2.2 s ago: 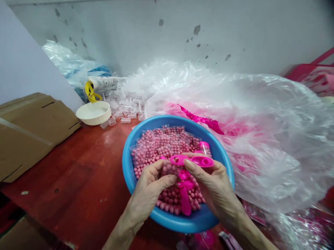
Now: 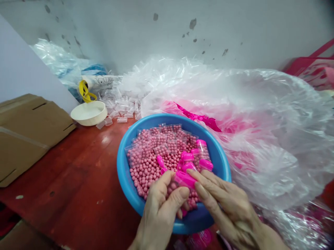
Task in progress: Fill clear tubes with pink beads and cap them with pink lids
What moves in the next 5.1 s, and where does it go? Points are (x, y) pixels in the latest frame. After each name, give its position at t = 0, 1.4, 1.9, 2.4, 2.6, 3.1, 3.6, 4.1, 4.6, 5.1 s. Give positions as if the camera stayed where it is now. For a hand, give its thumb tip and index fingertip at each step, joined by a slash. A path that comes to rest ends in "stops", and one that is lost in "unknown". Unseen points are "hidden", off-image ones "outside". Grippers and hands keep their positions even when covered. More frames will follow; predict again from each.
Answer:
clear tube of pink beads: (176, 188) (174, 188) (181, 191) (178, 191) (175, 190) (177, 187) (178, 188) (192, 177) (203, 169) (197, 171)
pink flip lid: (185, 179) (180, 180) (183, 178) (176, 176) (175, 175) (178, 174) (180, 176) (176, 181) (209, 158) (205, 160)
left hand: (188, 188)/(188, 193) (183, 184)/(183, 193) (182, 181)/(184, 183) (172, 178)/(171, 166) (171, 176)/(170, 165) (174, 176)/(176, 167) (178, 183)/(175, 159) (177, 183)/(184, 175) (165, 173)/(165, 159) (157, 165)/(160, 161)
right hand: (201, 192)/(184, 175) (191, 194)/(189, 171) (181, 214)/(185, 177) (181, 189)/(179, 180) (176, 192)/(177, 176) (182, 190)/(181, 173) (179, 202)/(172, 177) (168, 198)/(177, 195) (196, 177)/(201, 150) (199, 177)/(196, 156)

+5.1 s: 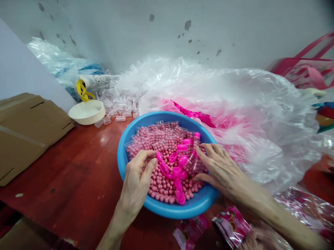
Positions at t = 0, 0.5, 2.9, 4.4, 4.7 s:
clear tube of pink beads: (194, 164) hidden (201, 168) hidden hidden
clear tube of pink beads: hidden hidden hidden (177, 164) (175, 171)
pink flip lid: hidden hidden (205, 148) (197, 153) (190, 166)
left hand: (156, 157)/(159, 154) (165, 173)/(177, 158) unknown
right hand: (196, 169)/(193, 150) (181, 164)/(181, 170) (203, 148)/(199, 145) (200, 158)/(191, 162) (196, 163)/(184, 170)

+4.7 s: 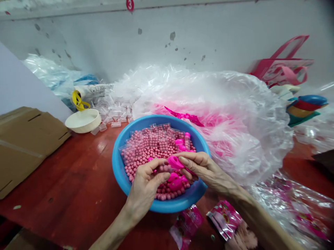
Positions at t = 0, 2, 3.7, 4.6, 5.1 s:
clear tube of pink beads: (164, 169) (158, 173) (160, 170) (158, 173) (189, 159)
pink flip lid: (176, 162) (169, 170) (169, 165) (163, 164) (178, 158)
left hand: (173, 173)/(175, 163) (168, 177)/(170, 169) (166, 170)/(162, 153) (162, 170)/(162, 155) (136, 152)/(138, 148)
right hand: (180, 159)/(171, 167) (195, 187)/(176, 168) unknown

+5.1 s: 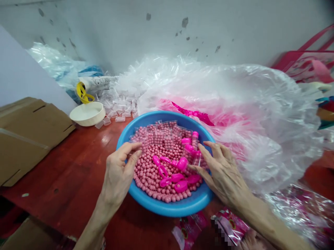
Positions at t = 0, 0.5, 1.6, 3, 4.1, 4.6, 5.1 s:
pink flip lid: (187, 159) (204, 154) stops
clear tube of pink beads: hidden hidden (149, 161) (156, 170) (158, 179) (157, 183) (161, 174)
pink flip lid: hidden hidden hidden (168, 160) (167, 168) (166, 170) (168, 163)
left hand: (140, 150)/(143, 145) (130, 147)/(133, 145) (154, 162)/(154, 157) (166, 172)/(170, 162) (166, 167)/(168, 173) (166, 169)/(164, 180) (169, 170)/(169, 163)
right hand: (192, 162)/(194, 146) (175, 148)/(167, 139) unknown

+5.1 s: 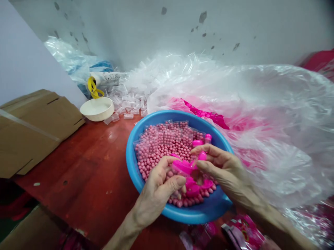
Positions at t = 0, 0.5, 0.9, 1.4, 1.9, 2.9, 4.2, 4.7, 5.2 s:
clear tube of pink beads: (175, 178) (174, 179) (168, 176) (167, 175) (168, 170) (175, 179) hidden (183, 187) hidden
pink flip lid: (184, 167) (176, 167) (169, 163) (169, 158) (168, 154) (175, 169) hidden (183, 178) (180, 179)
left hand: (185, 174)/(183, 167) (178, 172)/(179, 155) (173, 166)/(174, 157) (167, 159)/(166, 147) (163, 157)/(164, 148) unknown
right hand: (193, 160)/(190, 157) (172, 185)/(173, 170) (163, 183)/(168, 167) (161, 186)/(167, 154) (167, 182)/(167, 163) (171, 145)/(158, 148) (175, 169)/(162, 162) (183, 181)/(177, 187) (181, 178)/(177, 188)

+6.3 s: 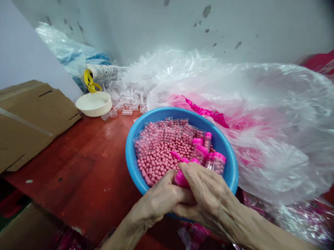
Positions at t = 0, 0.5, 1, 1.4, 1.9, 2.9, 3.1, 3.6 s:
clear tube of pink beads: hidden (186, 185) (212, 172) (211, 180) (203, 167) hidden hidden hidden
pink flip lid: (182, 178) (186, 176) (221, 165) (219, 171) (208, 155) hidden hidden hidden
left hand: (200, 202)/(201, 196) (211, 199)/(205, 182) (194, 174)/(192, 168) (187, 190)/(190, 175) (171, 170)/(179, 170) (168, 189)/(173, 186) (173, 189)/(175, 182) (173, 183)/(174, 182)
right hand: (173, 191)/(175, 181) (178, 189)/(179, 170) (222, 180)/(212, 173) (217, 175)/(214, 166) (204, 158)/(208, 159) (152, 146)/(153, 136) (150, 147)/(153, 136) (151, 147)/(159, 150)

